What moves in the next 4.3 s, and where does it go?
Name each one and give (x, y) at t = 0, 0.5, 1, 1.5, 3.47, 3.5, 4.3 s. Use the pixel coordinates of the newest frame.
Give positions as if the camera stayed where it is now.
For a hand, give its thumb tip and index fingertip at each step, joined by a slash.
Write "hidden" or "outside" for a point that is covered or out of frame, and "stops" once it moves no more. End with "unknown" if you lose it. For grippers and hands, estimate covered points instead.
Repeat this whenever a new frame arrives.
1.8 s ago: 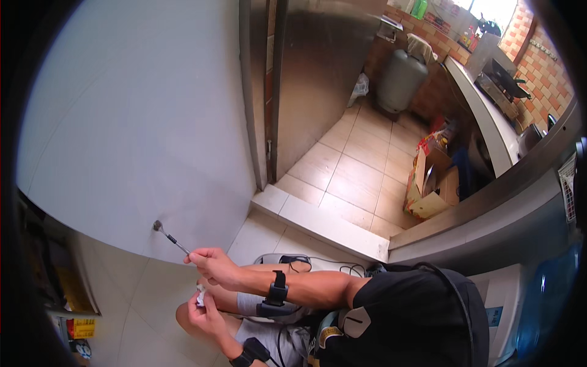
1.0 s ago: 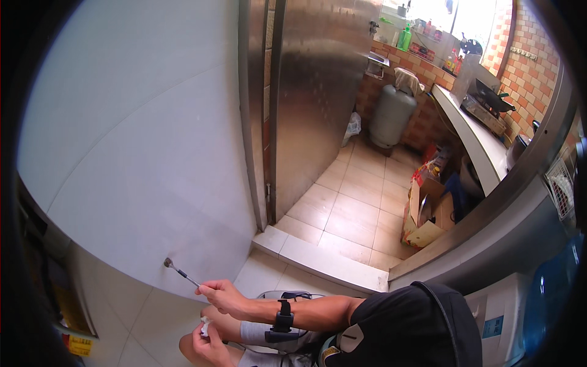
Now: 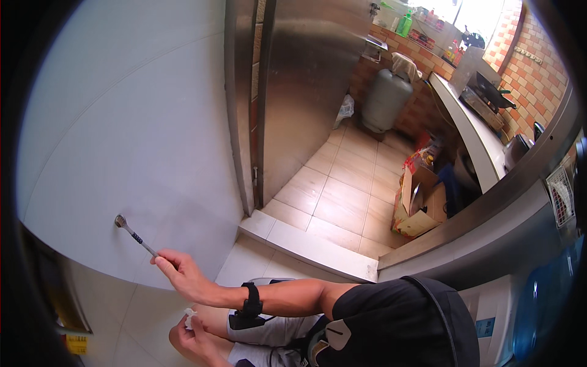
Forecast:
gray toothbrush: (138, 239) (147, 234) (168, 236) (176, 261) (171, 268) (177, 270) (186, 274)
crumpled white tissue: (189, 317) (193, 319) (193, 326) (206, 314) (161, 288) stops
left hand: (190, 317)/(187, 315) (197, 318)/(192, 314) (196, 325)/(193, 322) (209, 312)/(205, 312) (164, 285)/(163, 284) stops
right hand: (158, 260)/(158, 267) (167, 253)/(162, 256) (184, 256)/(178, 262) (194, 273)/(191, 281) (190, 278)/(189, 284) (195, 279)/(195, 286) (203, 278)/(205, 284)

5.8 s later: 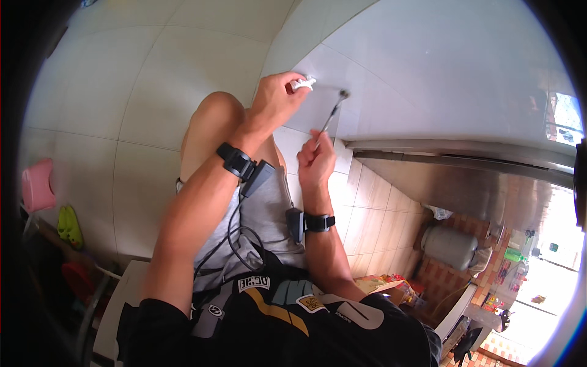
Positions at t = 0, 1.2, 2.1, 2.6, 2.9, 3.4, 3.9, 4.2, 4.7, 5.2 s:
gray toothbrush: (333, 113) (341, 122) (402, 127) (422, 136) (383, 132) (362, 131) (377, 130) (342, 118) (337, 117) (362, 114)
crumpled white tissue: (304, 83) (300, 90) (291, 84) (289, 90) (292, 89) (289, 84) (291, 84) (295, 87) (290, 89) (290, 80)
left hand: (305, 88)/(303, 81) (305, 94)/(302, 85) (298, 88)/(295, 82) (294, 94)/(291, 86) (297, 93)/(293, 86) (297, 92)/(293, 87) (294, 88)/(289, 83) (298, 93)/(293, 87) (294, 97)/(290, 89) (297, 87)/(293, 80)
right hand: (325, 132)/(313, 131) (332, 138)/(322, 137) (389, 139)/(377, 132) (407, 144)/(397, 136) (371, 145)/(359, 142) (358, 147)/(346, 145) (368, 144)/(356, 140) (336, 137)/(325, 137) (328, 134)/(318, 135) (351, 129)/(336, 123)

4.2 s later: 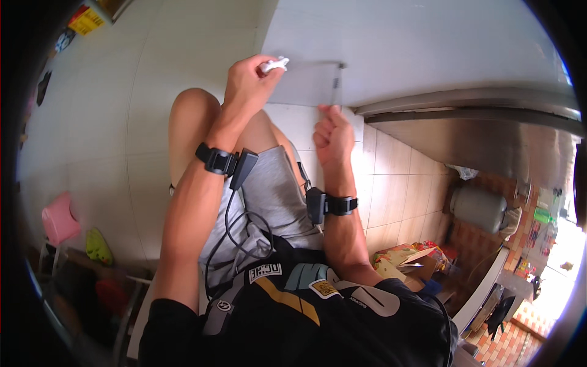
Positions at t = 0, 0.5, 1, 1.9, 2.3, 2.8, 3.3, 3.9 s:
gray toothbrush: (336, 85) (331, 86) (355, 77) (318, 76) (294, 89) (258, 121) (262, 117) (241, 122)
crumpled white tissue: (276, 64) (271, 68) (268, 59) (271, 56) (260, 52) (252, 45) (248, 48) (228, 40)
left hand: (280, 70)/(275, 65) (277, 75)/(272, 67) (276, 64)/(273, 58) (276, 62)/(271, 53) (268, 56)/(262, 47) (260, 48)/(257, 45) (258, 48)/(256, 50) (226, 41)/(229, 44)
right hand: (334, 107)/(322, 108) (326, 105)/(315, 107) (346, 94)/(330, 92) (320, 97)/(303, 100) (295, 114)/(282, 122) (229, 179)/(247, 163) (234, 182)/(252, 163) (215, 181)/(236, 173)

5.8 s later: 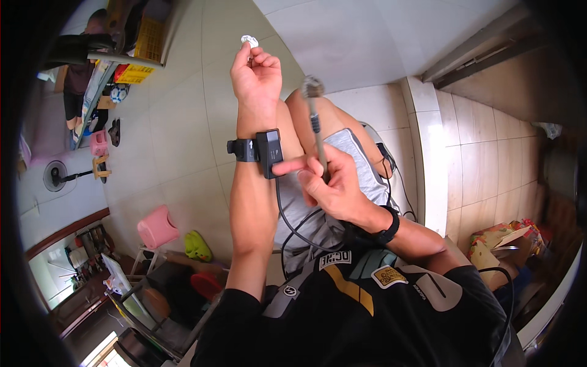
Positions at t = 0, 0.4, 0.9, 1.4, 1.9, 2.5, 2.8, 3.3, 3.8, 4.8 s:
gray toothbrush: (316, 127) (328, 113) (298, 123) (297, 126) (272, 157) (248, 184) (262, 177) (281, 169) (278, 144) (371, 23)
crumpled white tissue: (249, 42) (244, 44) (249, 51) (255, 48) (283, 45) (294, 47) (303, 44) (324, 42) (353, 61) (292, 3)
left hand: (245, 43)/(249, 46) (240, 46)/(245, 48) (242, 55)/(247, 56) (250, 51)/(256, 53) (276, 47)/(279, 51) (300, 46)/(299, 48) (313, 45)/(307, 42) (327, 47)/(320, 36) (343, 70)/(347, 55) (298, 10)/outside
right hand: (302, 171)/(320, 172) (301, 166)/(323, 165) (274, 186)/(302, 175) (274, 196)/(295, 182) (261, 204)/(291, 197) (257, 209)/(274, 205) (254, 206)/(280, 206) (254, 207)/(285, 204) (254, 196)/(285, 192) (378, 59)/(369, 75)

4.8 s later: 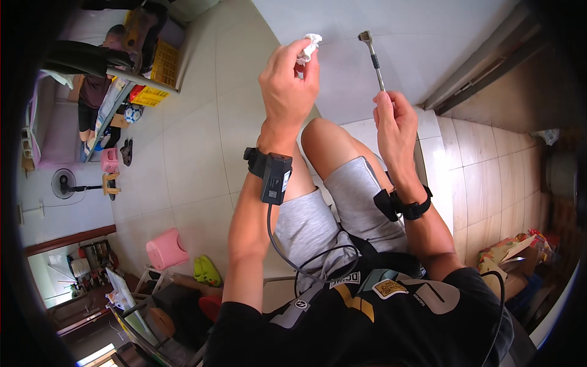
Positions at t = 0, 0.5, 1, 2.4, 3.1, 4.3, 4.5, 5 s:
gray toothbrush: (375, 62) (378, 60) (374, 55) (327, 120) (337, 133) (336, 131) (335, 128) (366, 69)
crumpled white tissue: (309, 47) (315, 30) (312, 37) (328, 49) (312, 43) (330, 48) (331, 49) (301, 35)
left hand: (315, 52)/(309, 44) (319, 35)/(316, 26) (316, 40)/(311, 32) (326, 57)/(325, 44) (327, 47)/(317, 39) (332, 53)/(330, 42) (332, 54)/(331, 43) (302, 40)/(300, 29)
right hand: (382, 95)/(375, 109) (385, 87)/(371, 97) (383, 80)/(366, 89) (280, 186)/(321, 173) (295, 192)/(327, 179) (293, 181)/(325, 176) (295, 180)/(325, 176) (374, 97)/(367, 121)

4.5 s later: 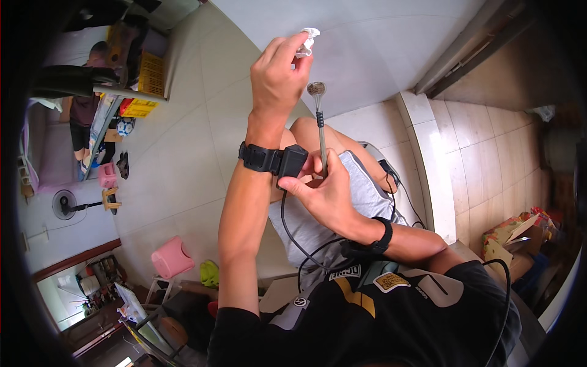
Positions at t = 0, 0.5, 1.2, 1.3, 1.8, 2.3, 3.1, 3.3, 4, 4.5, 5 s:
gray toothbrush: (320, 123) (347, 58) (341, 39) (337, 58) (343, 25) (340, 33) (335, 54) (330, 19) (345, 47) (359, 29) (353, 35)
crumpled white tissue: (307, 42) (274, 31) (271, 21) (257, 7) (257, 4) (254, 10) (268, 25) (259, 3) (270, 39) (272, 65) (273, 94)
left hand: (309, 47)/(306, 36) (276, 36)/(272, 25) (275, 25)/(269, 16) (264, 11)/(256, 2) (262, 6)/outside (258, 14)/(252, 6) (268, 26)/(263, 17) (265, 13)/(260, 3) (273, 40)/(268, 33) (279, 66)/(273, 60) (279, 93)/(271, 88)
right hand: (283, 180)/(315, 173) (357, 86)/(352, 112) (348, 66)/(335, 88) (343, 76)/(334, 98) (349, 57)/(338, 61) (349, 67)/(339, 76) (344, 79)/(336, 86) (342, 57)/(335, 66) (351, 75)/(343, 81) (361, 60)/(352, 63) (354, 63)/(347, 66)

